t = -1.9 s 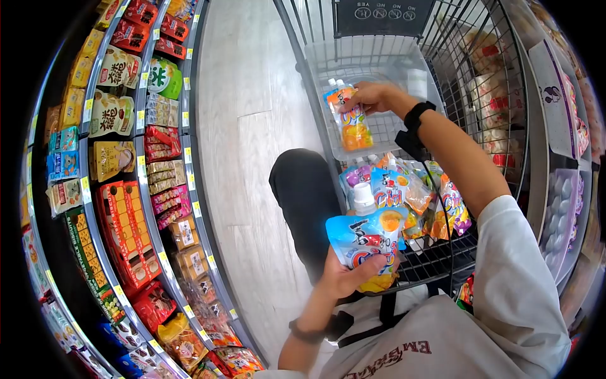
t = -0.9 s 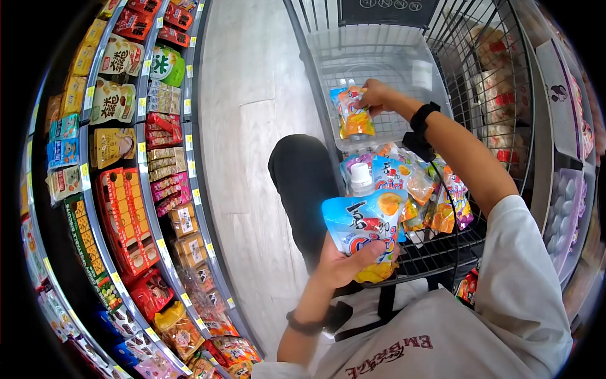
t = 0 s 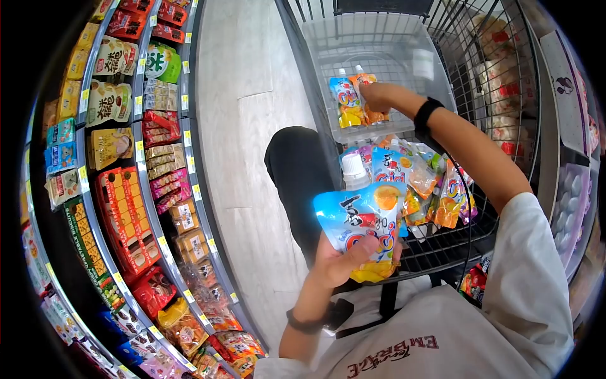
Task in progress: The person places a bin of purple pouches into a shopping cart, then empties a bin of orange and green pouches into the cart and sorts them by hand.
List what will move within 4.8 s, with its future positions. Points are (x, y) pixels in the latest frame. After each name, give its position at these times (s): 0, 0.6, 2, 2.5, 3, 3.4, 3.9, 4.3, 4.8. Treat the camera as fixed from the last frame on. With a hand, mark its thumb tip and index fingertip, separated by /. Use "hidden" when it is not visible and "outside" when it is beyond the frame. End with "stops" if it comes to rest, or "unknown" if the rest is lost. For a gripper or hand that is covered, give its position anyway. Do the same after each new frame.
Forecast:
blue and yellow jelly pouch: (364, 227) (371, 201) (393, 98) stops
blue and yellow jelly pouch: (390, 168) hidden (382, 161) (429, 148) (402, 87) (401, 89) (407, 94) stops
left hand: (371, 239)/(382, 195) (352, 217)/(363, 157) (356, 167)/(379, 161) (356, 164)/(379, 158) (355, 162)/(379, 155) (352, 162)/(376, 154) (361, 161)/(375, 156) (356, 163)/(379, 158) (353, 164)/(375, 160)
right hand: (370, 106)/(363, 88) (392, 230)/(379, 186) (389, 213)/(375, 178) (463, 142)/(451, 120) (417, 100)/(410, 93) (404, 99)/(396, 75) (416, 105)/(420, 105) (430, 147)/(441, 141) (434, 170)/(428, 151)

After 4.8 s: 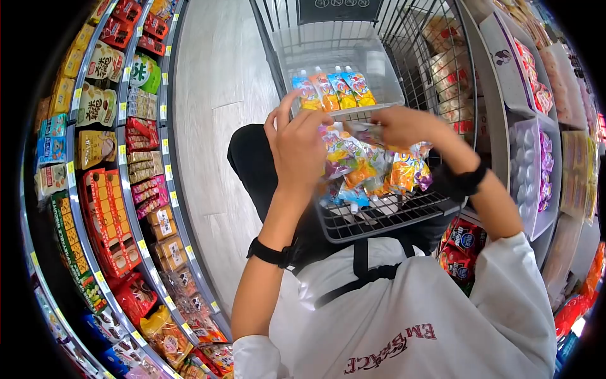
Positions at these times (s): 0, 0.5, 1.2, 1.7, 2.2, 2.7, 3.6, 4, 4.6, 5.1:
orange jelly pouch: (367, 133) (308, 98) stops
orange jelly pouch: (404, 169) (404, 169) (404, 169) (402, 148) (331, 80) (327, 92) stops
purple jelly pouch: (339, 154) (339, 154) (339, 154) (339, 154) (339, 154) (339, 154) (364, 73) (339, 87) stops
orange jelly pouch: (361, 171) (361, 171) (361, 171) (361, 171) (361, 171) (361, 171) (361, 171) (361, 171) (361, 153) (360, 155)
right hand: (381, 135)/(375, 123) (310, 102)/(310, 97) (346, 98)/(357, 94) (397, 163)/(414, 146) (333, 78)/(343, 57) (323, 90)/(334, 81) (362, 68)/(372, 62) (342, 89)/(348, 70) (346, 146)/(358, 127) (360, 164)/(366, 144)

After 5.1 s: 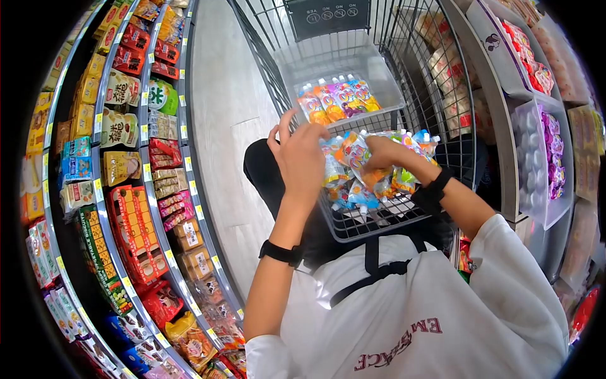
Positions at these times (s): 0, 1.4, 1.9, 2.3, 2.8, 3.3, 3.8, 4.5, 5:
orange jelly pouch: (361, 158) (359, 93) (362, 94) (363, 95) (357, 80) (360, 90) (366, 94) stops
purple jelly pouch: (401, 149) (401, 149) (401, 149) (401, 149) (401, 149) (401, 149) (401, 149) (411, 160) (404, 151)
right hand: (365, 167)/(371, 148) (399, 146)/(400, 129) (351, 89)/(359, 81) (353, 92)/(358, 87) (358, 72)/(360, 75) (359, 94)/(365, 85) (364, 103)/(359, 96) (420, 169)/(412, 139) (418, 160)/(411, 148)

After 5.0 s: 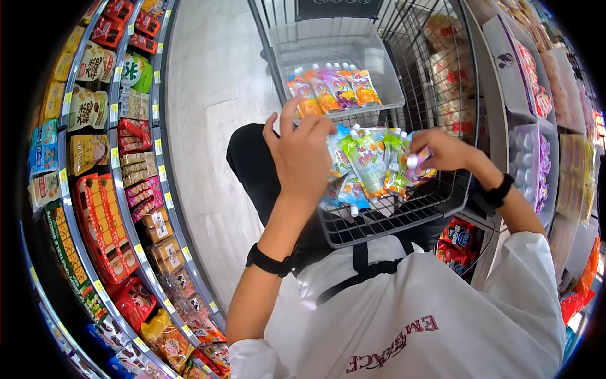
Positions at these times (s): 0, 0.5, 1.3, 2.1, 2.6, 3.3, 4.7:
purple jelly pouch: (419, 162) (311, 45) (305, 56) stops
green jelly pouch: (366, 163) (366, 163) (367, 163) (387, 84) (364, 34) (331, 43) (328, 52)
right hand: (420, 166)/(414, 153) (317, 43)/(323, 45) (368, 153)/(362, 133) (399, 80)/(393, 68) (382, 35)/(383, 32) (333, 63)/(321, 40) (365, 157)/(364, 145)

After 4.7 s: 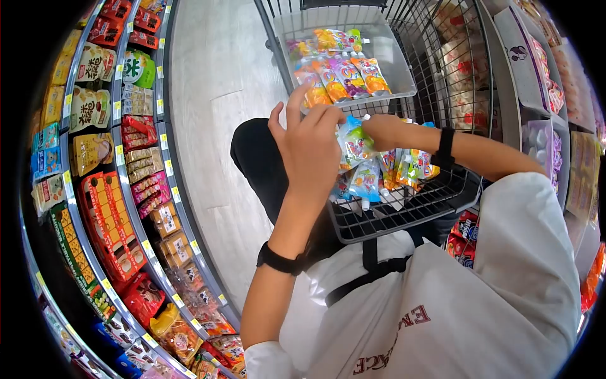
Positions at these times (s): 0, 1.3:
right hand: (377, 149)/(375, 136) (361, 134)/(352, 122)

